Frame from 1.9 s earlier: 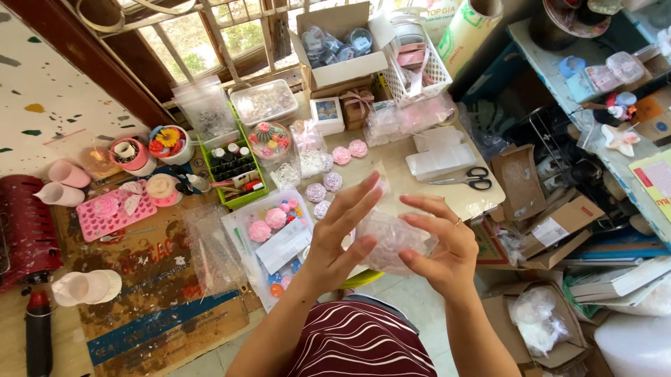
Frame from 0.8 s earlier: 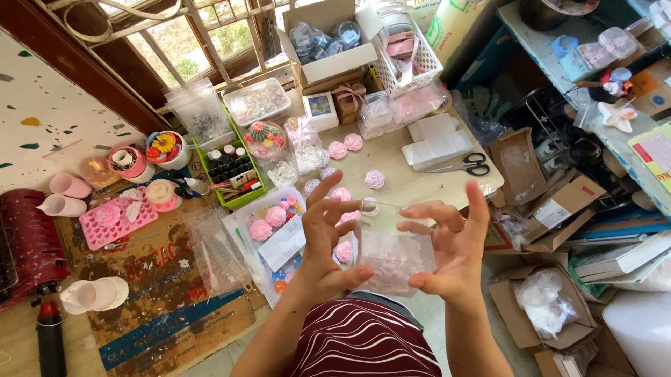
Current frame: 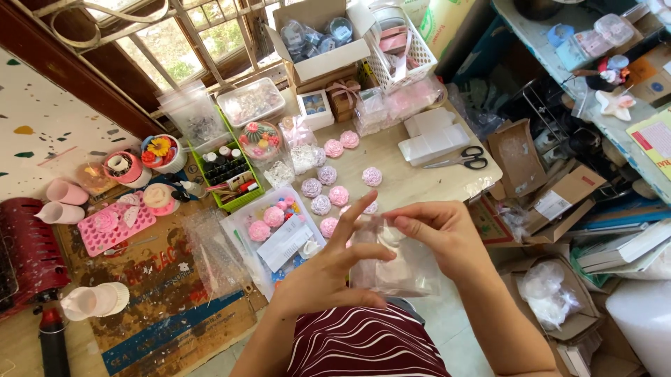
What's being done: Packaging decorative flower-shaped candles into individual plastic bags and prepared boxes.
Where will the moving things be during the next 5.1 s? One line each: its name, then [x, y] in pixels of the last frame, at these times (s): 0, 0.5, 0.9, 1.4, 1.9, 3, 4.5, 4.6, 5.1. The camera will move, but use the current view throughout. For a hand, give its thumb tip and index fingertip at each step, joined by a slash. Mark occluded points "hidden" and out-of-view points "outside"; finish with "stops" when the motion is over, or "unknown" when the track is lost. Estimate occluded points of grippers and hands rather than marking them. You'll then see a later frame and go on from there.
clear plastic box with wrapped pink candle: [394, 260] [384, 264] [373, 241] [372, 240] [371, 245] [379, 255] [375, 136] stops
left hand: [385, 308]/[394, 258] [375, 285]/[380, 249] [375, 259]/[372, 217] [375, 264]/[369, 221] [370, 265]/[370, 213] [377, 293]/[381, 255] [313, 228]/[294, 221] [314, 228]/[295, 220] [291, 275]/[277, 270]
right hand: [402, 220]/[391, 214] [405, 209]/[390, 211] [388, 259]/[380, 233] [382, 251]/[381, 235] [396, 247]/[389, 231] [404, 233]/[393, 220] [364, 159]/[364, 149] [356, 159]/[350, 145] [336, 162]/[327, 145]

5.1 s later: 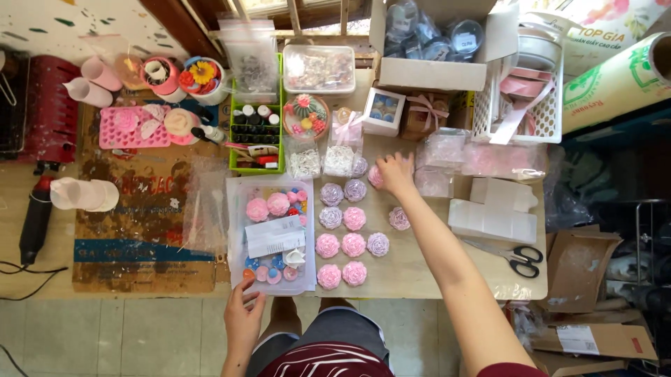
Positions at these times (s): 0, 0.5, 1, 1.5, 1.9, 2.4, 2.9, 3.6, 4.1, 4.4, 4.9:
clear plastic box with wrapped pink candle: [434, 183] [434, 183] [437, 192] [396, 157] [409, 146] [414, 146] stops
bubble wrap sheet: [206, 207] [206, 207] [206, 207] [206, 207] [206, 207] [206, 207] [206, 207] [183, 208] [245, 278] [272, 282] [315, 288]
lavender flower candle: [377, 244] [377, 244] [377, 244] [377, 244] [377, 244] [377, 244] [377, 244] [377, 244] [377, 244] [377, 244] [401, 247]
left hand: [263, 294]/[253, 280] [270, 289]/[262, 274] [275, 289]/[266, 273] [276, 288]/[270, 273] [261, 291]/[253, 278] [227, 266]/[223, 265] [189, 211]/[173, 205] [171, 200]/[164, 205] [210, 274]/[231, 239] [261, 285]/[268, 238] [302, 307]/[312, 239]
right hand: [377, 188]/[378, 164] [393, 178]/[390, 164] [419, 197]/[438, 180] [381, 167]/[406, 158] [396, 162]/[395, 132] [357, 213]/[360, 211] [343, 268]/[347, 265] [305, 266]/[309, 259] [255, 281]/[259, 265] [365, 265]/[376, 254] [382, 255]/[411, 238]

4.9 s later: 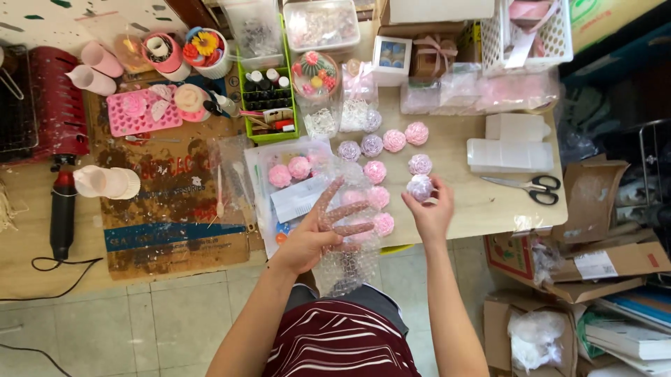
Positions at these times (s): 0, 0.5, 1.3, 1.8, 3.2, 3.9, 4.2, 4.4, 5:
bubble wrap sheet: [345, 230] [352, 249] [340, 260] [339, 274] [352, 272] [365, 264] [357, 267] [365, 262] [357, 268]
lavender flower candle: [419, 187] [364, 240] [343, 254] [348, 253] [362, 249] [369, 256] [365, 262] [370, 266] [371, 247]
left hand: [341, 241]/[339, 177] [345, 269]/[359, 193] [334, 281]/[354, 218] [344, 272]/[362, 224] [336, 280]/[370, 216] [338, 281]/[377, 213] [341, 287]/[379, 221] [355, 292]/[386, 228] [366, 258]/[378, 211]
right hand: [403, 196]/[429, 176] [355, 262]/[376, 224] [382, 198]/[385, 170] [350, 290]/[345, 293] [402, 308]/[406, 298] [362, 285]/[394, 271] [405, 242]/[470, 203] [421, 186]/[417, 165] [368, 284]/[361, 278]

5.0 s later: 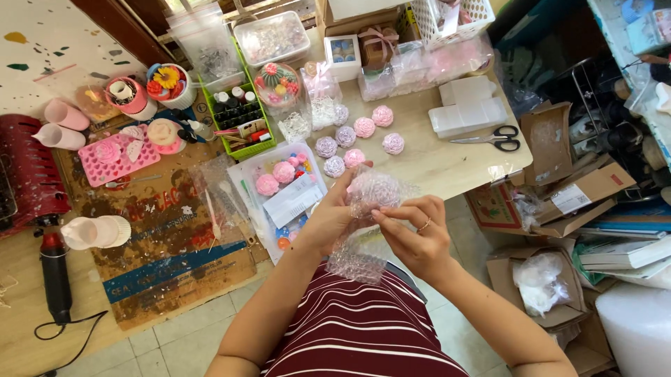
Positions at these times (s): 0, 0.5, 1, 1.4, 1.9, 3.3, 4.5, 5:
bubble wrap sheet: [367, 223] [368, 213] [380, 199] [378, 208] [391, 209] [403, 196] [399, 191] [386, 200]
lavender flower candle: [375, 194] [371, 184] [381, 193] [380, 205] [385, 204] [403, 196] [393, 188] [384, 199]
left hand: [374, 203]/[372, 165] [364, 194]/[356, 161] [367, 208]/[374, 171] [367, 224]/[384, 186] [366, 202]/[379, 177] [390, 172]/[385, 169] [387, 166]/[381, 167] [381, 175]/[375, 177]
right hand: [382, 223]/[375, 214] [350, 269]/[366, 211] [389, 225]/[389, 215] [394, 216]/[400, 207] [400, 212]/[409, 201] [498, 190]/[476, 181] [470, 197]/[493, 177] [405, 212]/[422, 180]

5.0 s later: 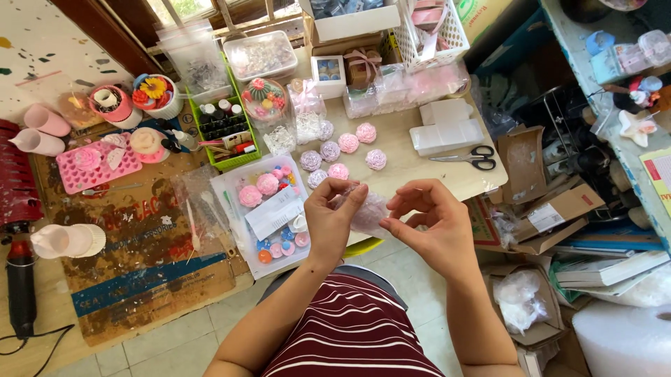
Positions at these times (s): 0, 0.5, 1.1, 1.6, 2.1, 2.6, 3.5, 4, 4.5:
bubble wrap sheet: [367, 213] [368, 215] [386, 242] [395, 253] [385, 229] [340, 165] [385, 164] [380, 185] [366, 239]
lavender flower candle: [366, 212] [369, 214] [383, 241] [393, 252] [362, 201] [340, 165] [385, 164] [380, 185] [366, 239]
clear plastic box with white paper shreds: [309, 127] [309, 127] [309, 127] [309, 127] [309, 127] [309, 127] [297, 107] [345, 234] [347, 265]
left hand: [363, 188]/[357, 191] [361, 191]/[357, 195] [371, 214]/[370, 215] [392, 232]/[381, 227] [386, 199]/[380, 199] [336, 152]/[328, 154] [298, 110]/[296, 112] [345, 201]/[337, 198] [355, 234]/[355, 235]
right hand: [385, 224]/[401, 194] [365, 223]/[398, 188] [404, 198]/[399, 203] [383, 223]/[374, 226] [387, 221]/[381, 209] [343, 179]/[346, 157] [382, 176]/[381, 157] [376, 208]/[387, 169] [361, 256]/[373, 228]

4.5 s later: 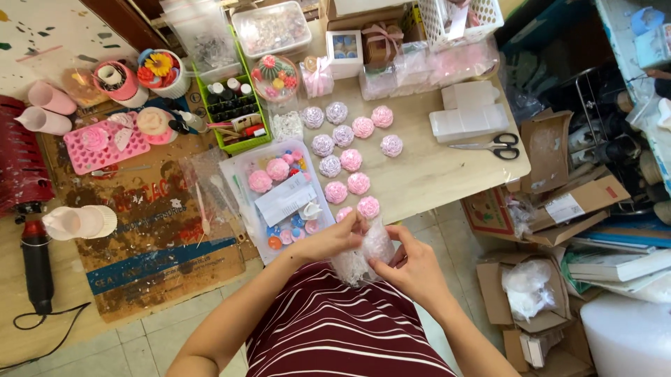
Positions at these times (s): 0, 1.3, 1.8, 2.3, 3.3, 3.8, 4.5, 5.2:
bubble wrap sheet: [377, 243] [372, 269] [360, 278] [368, 276] [370, 265] [369, 289] [368, 286] [370, 269]
lavender flower candle: [377, 243] [372, 269] [360, 278] [366, 279] [370, 265] [369, 289] [368, 286] [370, 269]
clear plastic box with white paper shreds: [354, 262] [361, 276] [358, 280] [362, 281] [369, 270] [366, 293] [364, 289] [366, 275]
left hand: [365, 234]/[364, 233] [368, 262]/[378, 231] [373, 264]/[386, 235] [383, 270]/[392, 243] [360, 252]/[360, 212] [356, 276]/[371, 254] [361, 273]/[365, 268] [363, 279]/[367, 235]
right hand: [371, 261]/[385, 231] [372, 280]/[376, 249] [372, 284]/[370, 261] [377, 289]/[365, 266] [416, 250]/[425, 238] [393, 291]/[406, 250] [391, 285]/[382, 271] [394, 274]/[388, 259]

